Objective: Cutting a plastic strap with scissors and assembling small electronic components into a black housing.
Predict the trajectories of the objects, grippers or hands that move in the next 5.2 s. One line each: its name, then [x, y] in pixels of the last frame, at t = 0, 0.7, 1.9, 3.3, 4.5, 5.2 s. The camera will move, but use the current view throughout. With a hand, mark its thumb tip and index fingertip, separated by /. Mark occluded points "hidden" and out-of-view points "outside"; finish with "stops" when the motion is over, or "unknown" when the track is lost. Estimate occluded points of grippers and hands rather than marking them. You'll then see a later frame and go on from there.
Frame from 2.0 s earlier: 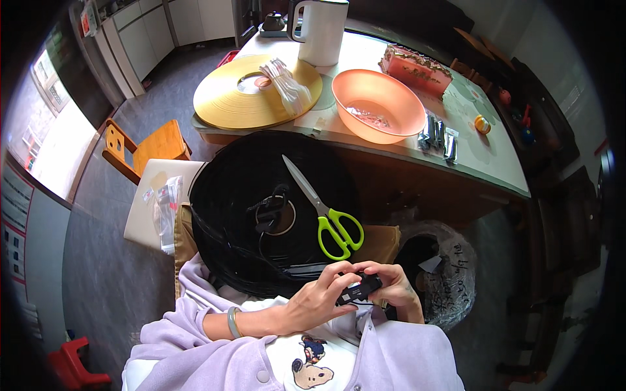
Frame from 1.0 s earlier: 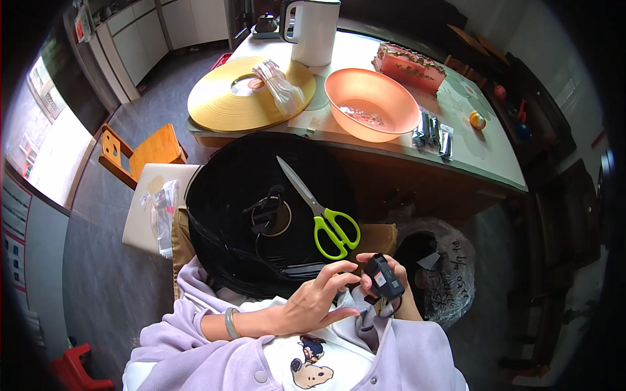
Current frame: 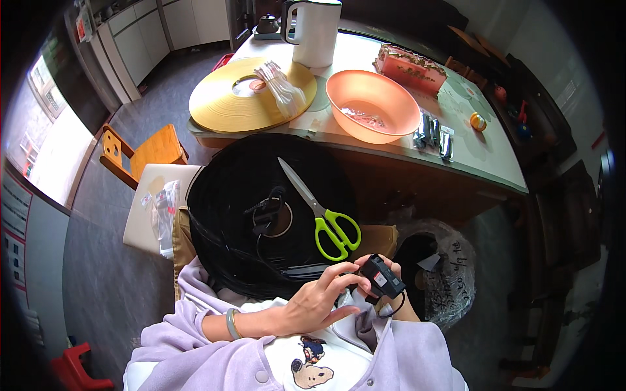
small black electronic device with cable: [381, 278] [385, 252] [387, 269] [385, 271] [398, 254] [381, 257]
left hand: [355, 310]/[357, 278] [353, 306]/[356, 276] [347, 300]/[367, 273] [344, 299]/[369, 276] [337, 297]/[338, 285] [336, 298]/[337, 288]
right hand: [392, 261]/[356, 264] [395, 237]/[363, 230] [397, 252]/[361, 253] [393, 255]/[357, 256] [409, 244]/[390, 231] [389, 250]/[378, 238]

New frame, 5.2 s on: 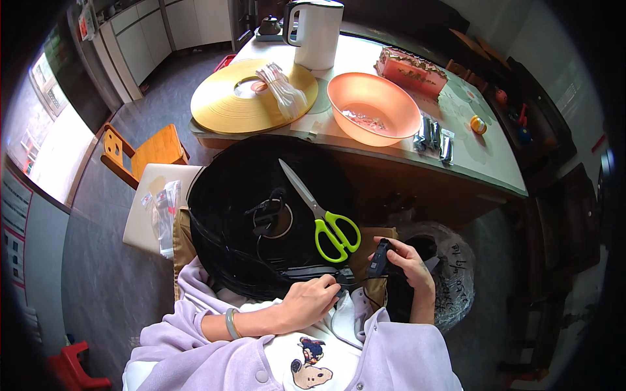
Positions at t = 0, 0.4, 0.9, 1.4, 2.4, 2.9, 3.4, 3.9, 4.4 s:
small black electronic device with cable: [380, 259] [379, 261] [373, 263] [367, 268] [403, 237] [383, 236] [403, 236] [453, 266] [481, 315]
large roll of black strap: [273, 218] [273, 218] [273, 218] [273, 218] [269, 217] [272, 218] [287, 214] [363, 238] [450, 260]
green-handled scissors: [322, 216] [322, 216] [322, 216] [322, 216] [322, 216] [316, 221] [334, 217] [408, 244] [471, 282]
left hand: [335, 299]/[336, 289] [335, 299]/[334, 290] [335, 300]/[335, 290] [314, 280]/[317, 271] [191, 217]/[207, 222] [203, 213]/[219, 217] [212, 208]/[222, 215] [286, 225]/[290, 231] [427, 225]/[417, 226]
right hand: [388, 251]/[377, 240] [387, 254]/[375, 242] [375, 256]/[377, 243] [365, 260]/[370, 250] [400, 219]/[382, 218] [359, 218]/[353, 224] [379, 220]/[371, 223] [442, 255]/[435, 256] [482, 312]/[477, 313]

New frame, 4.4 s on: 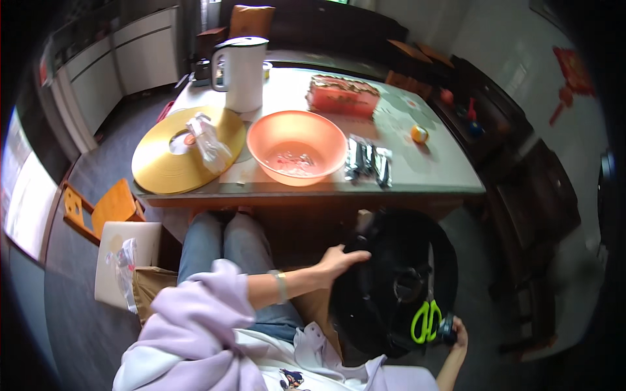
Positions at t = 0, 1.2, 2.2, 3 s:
small black electronic device with cable: [447, 329] [418, 325] [500, 229] [500, 229]
large roll of black strap: [401, 283] [392, 299] [494, 223] [494, 223]
green-handled scissors: [429, 299] [403, 313] [498, 228] [498, 228]
left hand: [370, 254]/[362, 255] [376, 285]/[360, 271] [487, 246]/[436, 127] [514, 244]/[456, 102]
right hand: [456, 319]/[450, 321] [413, 327]/[414, 327] [360, 301]/[358, 298] [334, 333]/[335, 331]

